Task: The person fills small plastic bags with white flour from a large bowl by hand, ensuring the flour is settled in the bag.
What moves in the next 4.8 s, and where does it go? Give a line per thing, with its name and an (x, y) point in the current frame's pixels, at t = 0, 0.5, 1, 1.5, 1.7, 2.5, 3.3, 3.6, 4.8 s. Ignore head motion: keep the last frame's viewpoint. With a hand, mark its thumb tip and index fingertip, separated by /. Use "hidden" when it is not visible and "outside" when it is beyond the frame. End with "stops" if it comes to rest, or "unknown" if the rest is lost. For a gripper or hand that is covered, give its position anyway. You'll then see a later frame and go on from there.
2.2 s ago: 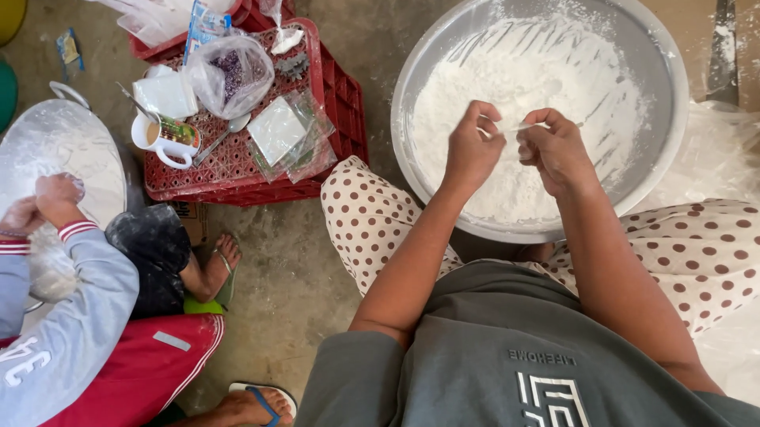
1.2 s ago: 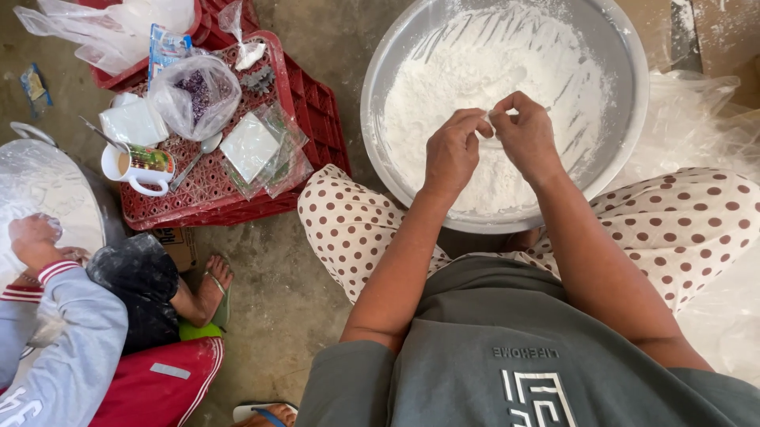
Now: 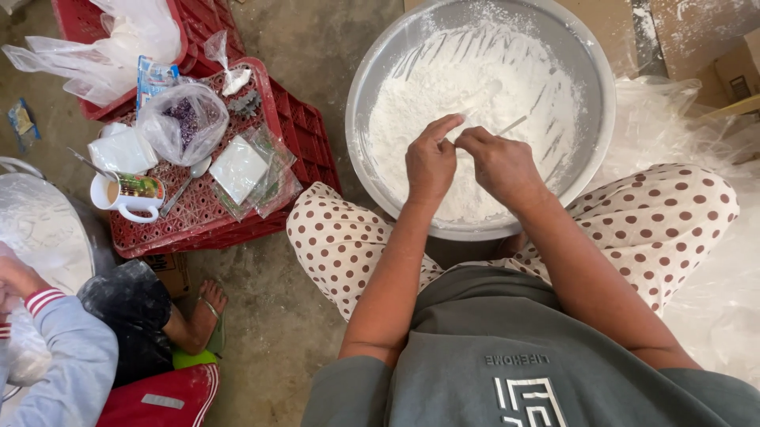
small clear plastic bag: (460, 128) (462, 133) (453, 127) (444, 118) (449, 120) (457, 115) (478, 105) (478, 117) (488, 138)
left hand: (443, 144)/(466, 119) (439, 148)/(468, 120) (430, 142)/(455, 110) (427, 133)/(443, 97) (429, 137)/(450, 101) (454, 117)/(456, 113) (455, 101)/(460, 94) (460, 111)/(461, 104) (461, 149)/(484, 126)
right hand: (482, 147)/(462, 147) (482, 160)/(461, 147) (505, 124)/(487, 107) (514, 115)/(513, 110) (507, 105)/(516, 89) (474, 140)/(459, 129) (500, 120)/(509, 102) (495, 117)/(498, 114) (499, 134)/(497, 124)

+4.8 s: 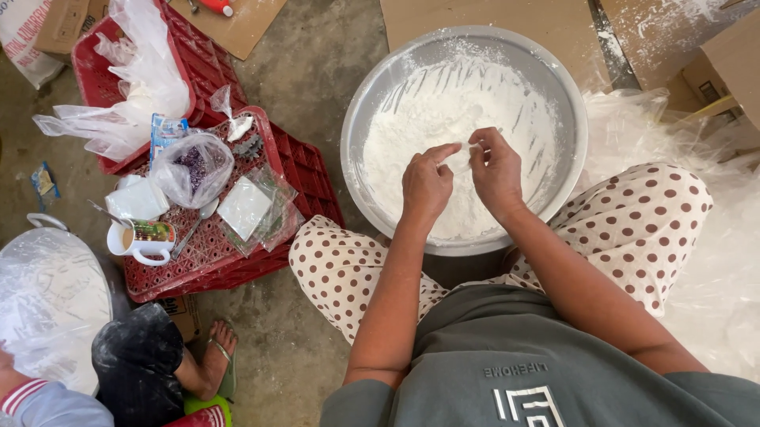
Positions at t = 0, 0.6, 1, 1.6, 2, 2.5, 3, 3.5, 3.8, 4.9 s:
small clear plastic bag: (463, 158) (444, 163) (412, 151) (408, 155) (408, 156) (409, 155) (425, 160) (429, 166) (412, 152) (403, 151)
small metal spoon: (488, 134) (488, 134) (492, 139) (454, 146) (444, 165) (462, 158) (465, 147) (431, 157) (455, 117) (446, 168)
left hand: (440, 170)/(458, 147) (430, 177)/(448, 146) (398, 158)/(409, 134) (397, 165)/(401, 138) (394, 165)/(400, 139) (403, 174)/(404, 138) (416, 181)/(420, 147) (432, 176)/(427, 146) (412, 173)/(408, 139) (400, 169)/(392, 138)
right hand: (474, 153)/(471, 144) (467, 177)/(452, 170) (501, 133)/(505, 129) (462, 137)/(458, 136) (455, 147)/(450, 149) (468, 152)/(464, 155) (486, 126)/(480, 131) (439, 150)/(438, 150) (470, 110)/(461, 109) (451, 157)/(448, 161)

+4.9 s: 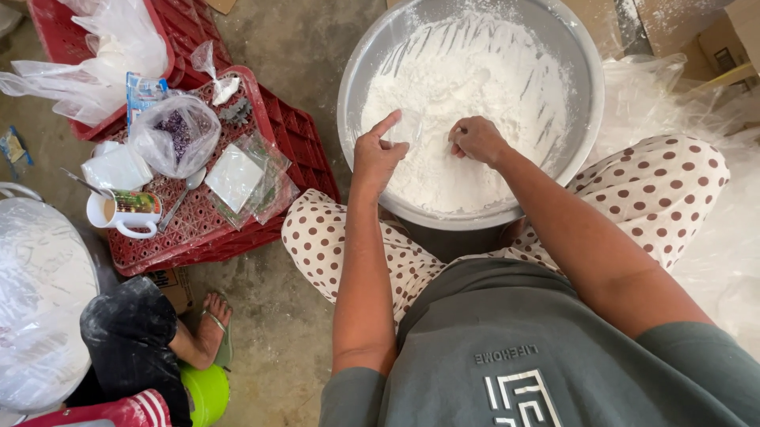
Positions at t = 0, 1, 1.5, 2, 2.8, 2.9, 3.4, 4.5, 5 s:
small clear plastic bag: (407, 128) (438, 134) (445, 132) (430, 129) (424, 126) (424, 126) (428, 132) (443, 137) (462, 125)
small metal spoon: (451, 146) (475, 115) (451, 125) (484, 135) (474, 143) (473, 141) (490, 135) (467, 150) hidden
left hand: (404, 148)/(396, 114) (430, 157)/(436, 120) (440, 151)/(439, 117) (425, 150)/(422, 114) (418, 151)/(417, 114) (419, 152)/(418, 114) (417, 154)/(425, 117) (444, 151)/(446, 121) (467, 158)/(449, 109)
right hand: (456, 135)/(452, 139) (491, 93)/(488, 99) (461, 118)/(458, 116) (494, 122)/(489, 122) (488, 127)/(482, 125) (483, 128)/(477, 127) (503, 124)/(501, 121) (473, 125)/(476, 115) (484, 116)/(476, 109)

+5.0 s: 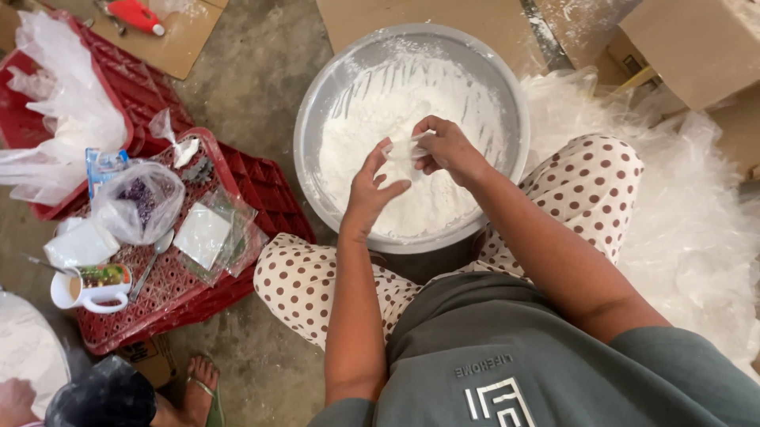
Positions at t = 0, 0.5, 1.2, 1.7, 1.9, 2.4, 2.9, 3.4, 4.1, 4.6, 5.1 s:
small clear plastic bag: (401, 154) (395, 151) (388, 161) (372, 145) (366, 152) (391, 135) (381, 143) (373, 146) (372, 139) (382, 136) (453, 96)
left hand: (410, 184)/(386, 142) (399, 163)/(402, 160) (388, 179)/(387, 180) (385, 178)/(384, 178) (389, 182)/(389, 181) (351, 171)/(371, 165) (336, 161)/(355, 135) (300, 171)/(320, 129) (321, 160)/(334, 126) (333, 159)/(346, 128) (388, 171)/(396, 156)
right hand: (421, 143)/(412, 138) (412, 141)/(408, 134) (395, 143)/(389, 136) (399, 148)/(399, 97) (379, 143)/(374, 138) (398, 98)/(395, 98) (406, 101)/(400, 89) (425, 113)/(416, 106) (408, 91)/(400, 97) (395, 105)/(390, 109) (516, 3)/(503, 14)

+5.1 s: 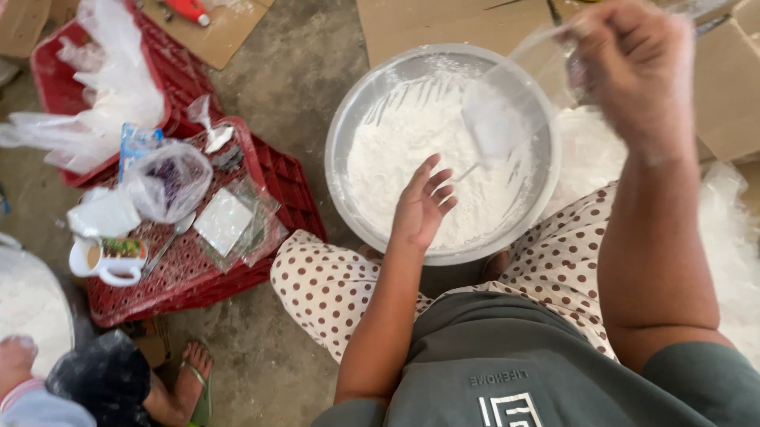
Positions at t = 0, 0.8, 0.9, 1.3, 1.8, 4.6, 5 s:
small clear plastic bag: (508, 101) (673, 129) (681, 139) (745, 217) outside hidden hidden
small clear plastic bag: hidden hidden hidden hidden hidden (185, 219) (339, 181)
left hand: (425, 169)/(434, 156) (433, 213)/(438, 206) (434, 213)/(439, 206) (442, 212)/(445, 205) (438, 211)/(441, 205) (173, 205)/(176, 203) (329, 170)/(326, 169)
right hand: (589, 17)/(574, 26) (723, 109)/(711, 113) (729, 123)/(715, 127) outside outside unknown

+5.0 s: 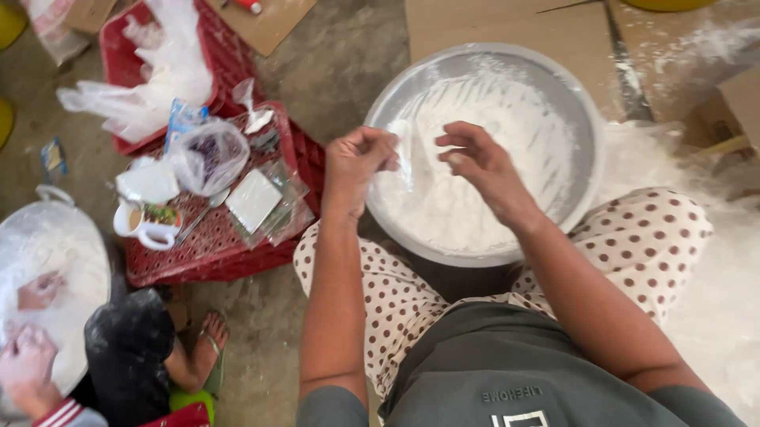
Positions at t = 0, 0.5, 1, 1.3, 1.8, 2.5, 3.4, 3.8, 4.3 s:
small clear plastic bag: (403, 154) (563, 138) (593, 134) (563, 124) (522, 117) (517, 113) (495, 141) (497, 118) hidden
left hand: (394, 142)/(391, 142) (488, 120)/(512, 113) (544, 139)/(541, 124) (504, 132)/(498, 111) (487, 115)/(484, 87) (491, 113)/(484, 106) (505, 144)/(487, 155) (488, 116)/(488, 112) (452, 110)/(461, 154)
right hand: (454, 157)/(453, 127) (591, 108)/(585, 112) (616, 108)/(610, 117) (592, 90)/(579, 105) (561, 74)/(551, 94) (556, 71)/(550, 91) (502, 117)/(495, 109) (521, 93)/(514, 101) (462, 138)/(465, 147)

